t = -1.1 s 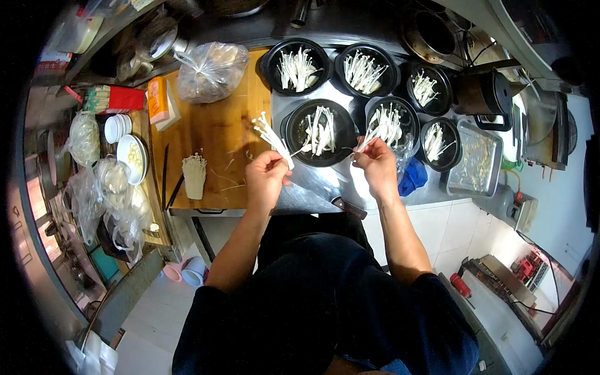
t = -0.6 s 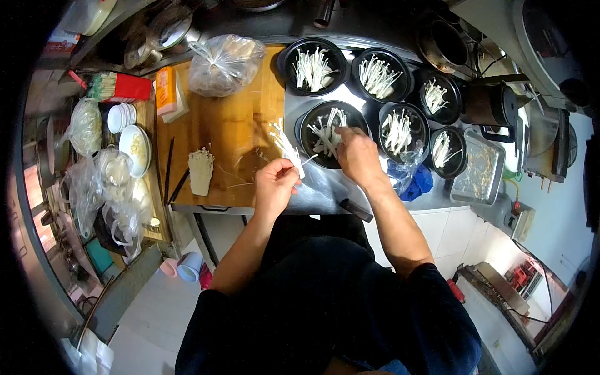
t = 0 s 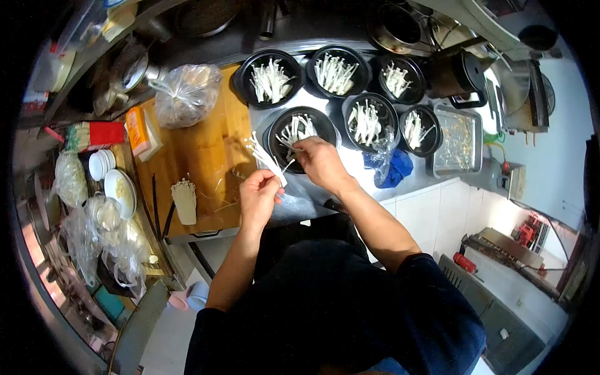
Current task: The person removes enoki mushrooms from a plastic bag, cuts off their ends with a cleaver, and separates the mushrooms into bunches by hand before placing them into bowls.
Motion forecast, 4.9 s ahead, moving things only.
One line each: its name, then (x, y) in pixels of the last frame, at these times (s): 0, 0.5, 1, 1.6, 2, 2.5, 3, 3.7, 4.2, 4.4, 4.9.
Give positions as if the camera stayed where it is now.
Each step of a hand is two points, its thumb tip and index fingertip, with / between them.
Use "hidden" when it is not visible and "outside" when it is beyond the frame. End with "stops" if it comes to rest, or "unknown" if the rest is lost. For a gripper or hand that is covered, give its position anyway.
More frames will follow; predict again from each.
enoki mushroom bunch: (266, 158) (311, 146) (327, 149) (367, 153) (345, 148) (321, 149) (283, 147) (295, 128) (304, 115) (309, 114) (302, 140)
thin enoki mushroom bunch: hidden hidden hidden hidden hidden hidden (369, 150) (429, 145) (453, 151) (449, 150) (439, 143)
clear empty plastic bag: (381, 157) (386, 153) (360, 183) (353, 188) stops
left hand: (277, 177)/(280, 178) (316, 163)/(318, 164) (332, 172)/(333, 172) (369, 171)/(370, 171) (352, 173)/(351, 170) (329, 176)/(329, 175) (294, 168)/(293, 169) (301, 151)/(296, 152) (312, 143)/(310, 143) (316, 137)/(315, 139) (302, 153)/(296, 154)
right hand: (303, 155)/(298, 144) (389, 157)/(403, 148) (367, 180)/(365, 173) (376, 178)/(375, 168) (353, 174)/(354, 164) (335, 178)/(336, 162) (372, 177)/(372, 164) (424, 168)/(424, 159) (447, 170)/(449, 164) (443, 168)/(444, 164) (435, 162)/(435, 157)

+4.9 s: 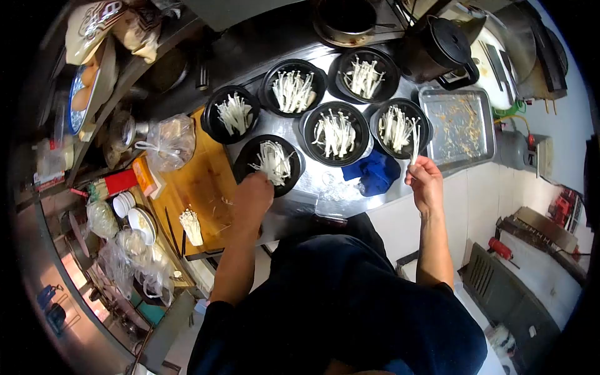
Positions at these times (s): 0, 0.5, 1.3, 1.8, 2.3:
thin enoki mushroom bunch: (415, 143) (392, 119) (371, 80) hidden hidden
left hand: (267, 180)/(263, 180) (279, 166)/(269, 170) (277, 173)/(278, 166) (265, 201)/(263, 196) (274, 241)/(273, 236)
right hand: (412, 166)/(413, 161) (393, 149)/(394, 140) (393, 93)/(387, 84) (347, 130)/(338, 122) (275, 181)/(271, 177)

